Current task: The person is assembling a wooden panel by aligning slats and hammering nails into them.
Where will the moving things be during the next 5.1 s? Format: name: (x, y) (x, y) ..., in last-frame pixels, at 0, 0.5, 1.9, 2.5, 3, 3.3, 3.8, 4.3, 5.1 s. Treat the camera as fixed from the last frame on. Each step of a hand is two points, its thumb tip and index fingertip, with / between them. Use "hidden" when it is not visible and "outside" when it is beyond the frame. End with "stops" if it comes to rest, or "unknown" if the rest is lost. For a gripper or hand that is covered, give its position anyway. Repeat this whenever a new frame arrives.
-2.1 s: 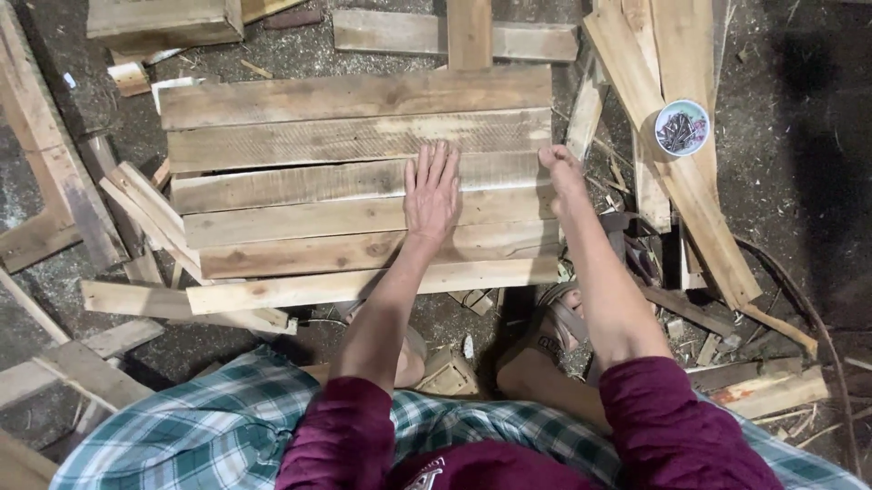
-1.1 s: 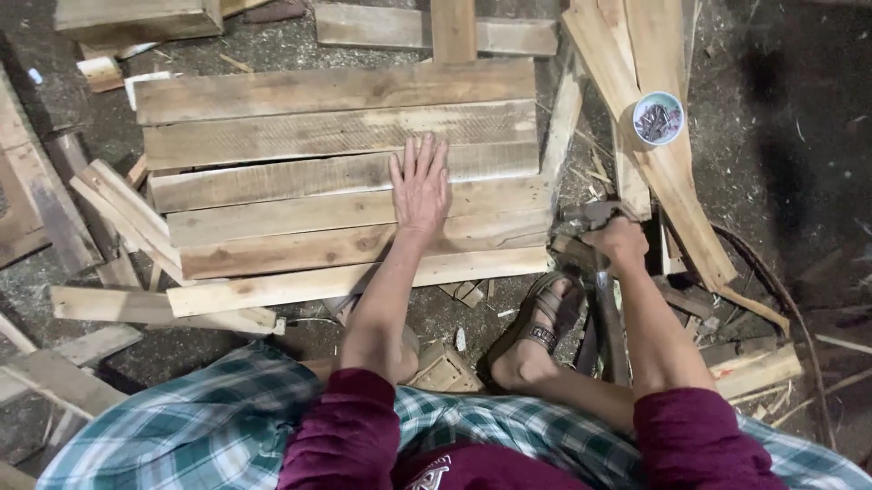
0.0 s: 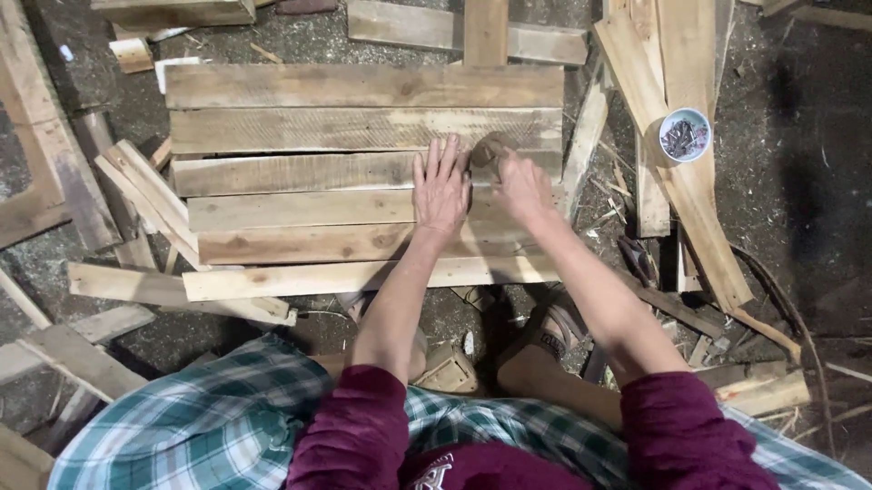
claw hammer: (507, 169) (626, 233) (619, 244) stops
small metal nail: hidden hidden hidden hidden (710, 116) (686, 97) (511, 151) (472, 159) (471, 157)
left hand: (467, 174)/(467, 145) (466, 173)/(471, 144) (465, 176)/(469, 138) (465, 177)/(467, 138) (464, 174)/(472, 141) (463, 173)/(469, 141) (472, 167)/(470, 146) (474, 171)/(472, 159) (480, 166)/(477, 163)
right hand: (499, 189)/(507, 171) (611, 198)/(616, 194) (682, 125)/(680, 121) (681, 128)/(674, 114) (704, 104)/(704, 103) (697, 82)/(707, 71) (506, 153)/(510, 141) (478, 162)/(477, 157) (499, 147)/(499, 142)

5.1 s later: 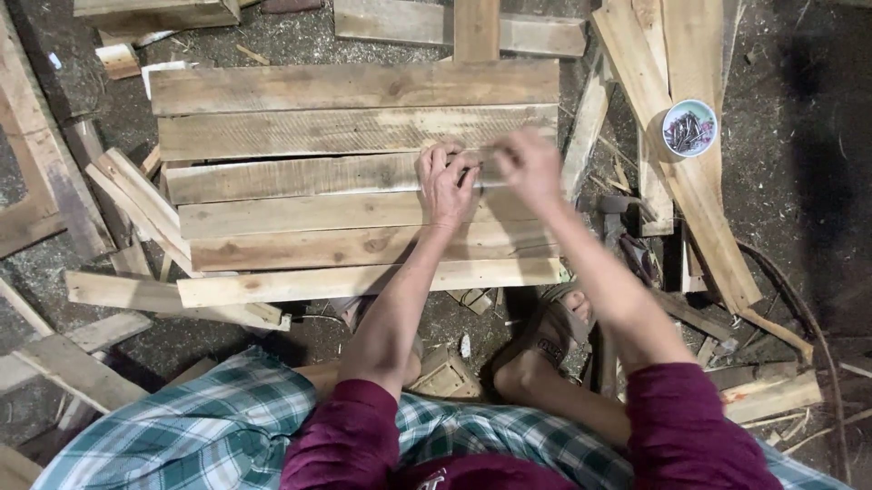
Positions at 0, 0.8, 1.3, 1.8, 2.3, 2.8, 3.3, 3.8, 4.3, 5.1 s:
claw hammer: (613, 238) (607, 258) (592, 210) (511, 190) (512, 188) (515, 185) (517, 184) (513, 181) (517, 179) (523, 177)
right hand: (496, 150)/(496, 145) (614, 223)/(613, 228) (558, 189)/(532, 159) (497, 191)/(497, 183) (496, 190)/(490, 169) (498, 182)/(491, 164) (505, 186)/(502, 165) (495, 185)/(504, 173) (508, 177)/(504, 158) (508, 169)/(504, 151)

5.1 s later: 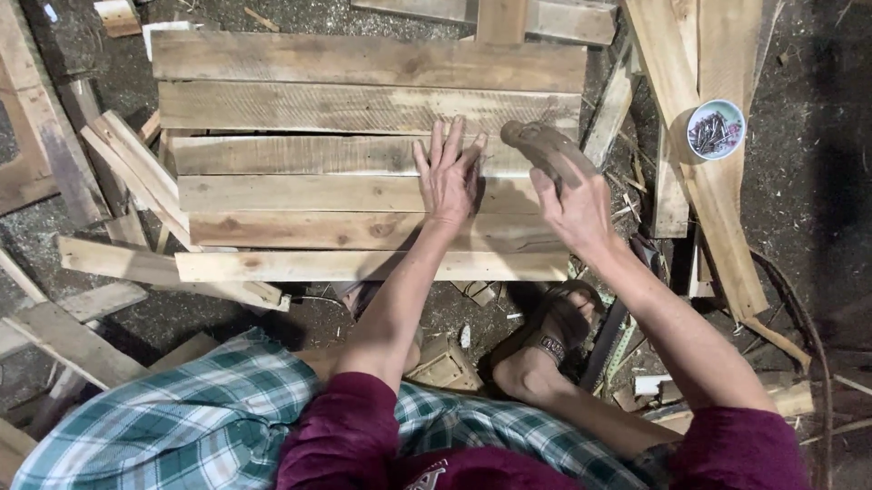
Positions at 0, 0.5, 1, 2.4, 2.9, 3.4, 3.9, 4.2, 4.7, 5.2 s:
claw hammer: (559, 166) (535, 172) (523, 168) (530, 170) (554, 162) (777, 331) (660, 299) (579, 206) (541, 170) (629, 253)
left hand: (482, 160)/(486, 140) (481, 160)/(483, 140) (473, 166)/(482, 138) (466, 164)/(480, 132) (472, 159)/(483, 134) (496, 178)/(496, 142) (492, 178)/(494, 141) (476, 156)/(472, 120) (478, 159)/(477, 125) (498, 169)/(484, 127)
right hand: (535, 159)/(530, 139) (518, 163)/(492, 145) (504, 176)/(514, 158) (507, 173)/(521, 180) (526, 170)/(543, 153) (734, 325)/(733, 284) (638, 318)/(649, 306) (567, 207)/(558, 193) (516, 173)/(517, 166) (609, 247)/(615, 229)

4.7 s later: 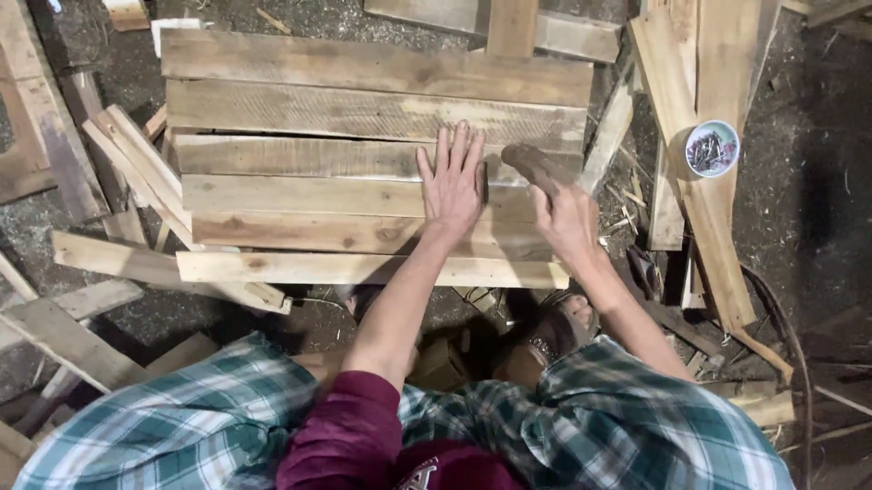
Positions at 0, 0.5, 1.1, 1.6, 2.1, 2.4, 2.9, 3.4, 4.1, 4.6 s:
claw hammer: (545, 180) (625, 261) (606, 308) (605, 308) (583, 316) stops
small blue cup of nails: (711, 150) (711, 150) (711, 150) (711, 150) (711, 150) (711, 150) (712, 127) (796, 138) (773, 181) (773, 181)
left hand: (481, 167)/(481, 133) (501, 178)/(488, 134) (508, 190)/(492, 140) (471, 172)/(473, 133) (254, 132)/(255, 128) (107, 52)/(80, 32) (263, 174)/(260, 147) (226, 185)/(218, 161) (193, 192)/(177, 181) (181, 167)/(173, 163)
right hand: (519, 183)/(521, 176) (611, 261)/(617, 243) (604, 318)/(626, 313) (619, 315)/(637, 304) (611, 268)/(611, 261) (658, 229)/(650, 218) (710, 146)/(727, 138) (784, 163)/(801, 148) (824, 214)/(867, 199) (573, 153)/(579, 158)

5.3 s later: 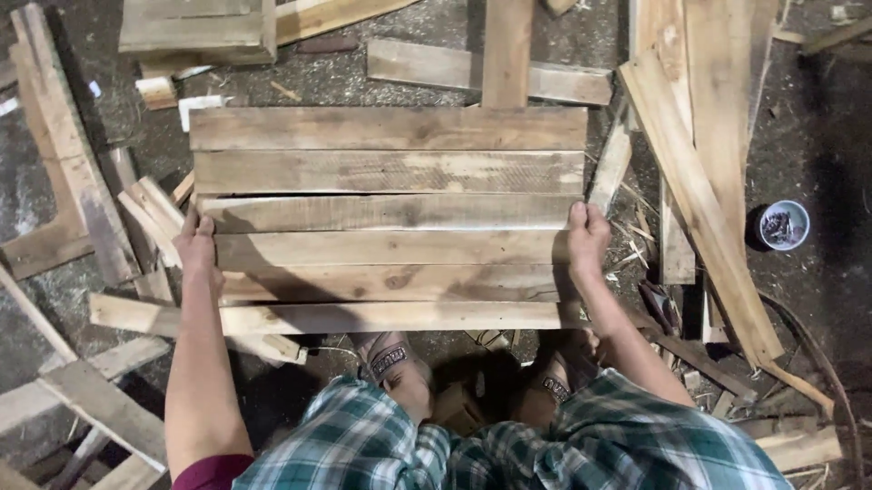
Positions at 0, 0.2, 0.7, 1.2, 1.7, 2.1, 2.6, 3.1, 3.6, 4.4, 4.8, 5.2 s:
wooden slat panel: (390, 222) (395, 219) (438, 202) (450, 185) (433, 181) (427, 191) (435, 192) (440, 186) stops
left hand: (205, 213)/(192, 203) (216, 210)/(203, 206) (228, 202)/(236, 198) (247, 214)/(232, 187) (242, 195)/(252, 190) (252, 215)/(254, 210) (264, 246)/(267, 252) (262, 261)/(264, 263) (261, 266)/(260, 261) (261, 234)/(269, 236) (255, 232)/(262, 236) (256, 232)/(262, 236)
right hand: (578, 206)/(570, 213) (584, 205)/(575, 211) (627, 194)/(616, 206) (642, 165)/(642, 171) (554, 190)/(560, 166) (396, 316)/(396, 279) (415, 310)/(399, 281) (421, 308)/(405, 280) (423, 307)/(408, 280) (429, 301)/(412, 274) stops

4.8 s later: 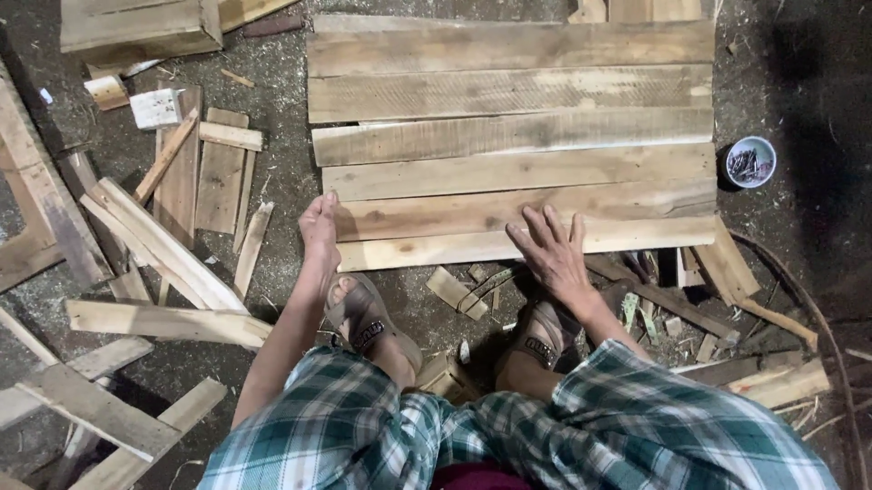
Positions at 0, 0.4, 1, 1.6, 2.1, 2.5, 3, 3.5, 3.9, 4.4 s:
wooden slat panel: (515, 144) (515, 143) (520, 146) (518, 145) (516, 148) (520, 134) (518, 137) (506, 145) (517, 132) (510, 121)
left hand: (328, 195)/(334, 199) (328, 194)/(333, 200) (323, 104)/(325, 106) (321, 128)/(318, 134) (336, 212)/(344, 211) (345, 218)/(347, 222) (343, 214)/(345, 217) (335, 211)/(343, 211) (337, 211)/(345, 215) (330, 207)/(342, 213)
right hand: (523, 251)/(510, 227) (522, 251)/(509, 226) (520, 251)/(512, 227) (526, 245)/(515, 226) (523, 249)/(513, 226) (521, 247)/(512, 220) (522, 254)/(515, 221) (611, 99)/(613, 96) (433, 5)/outside (430, 11)/(444, 20)

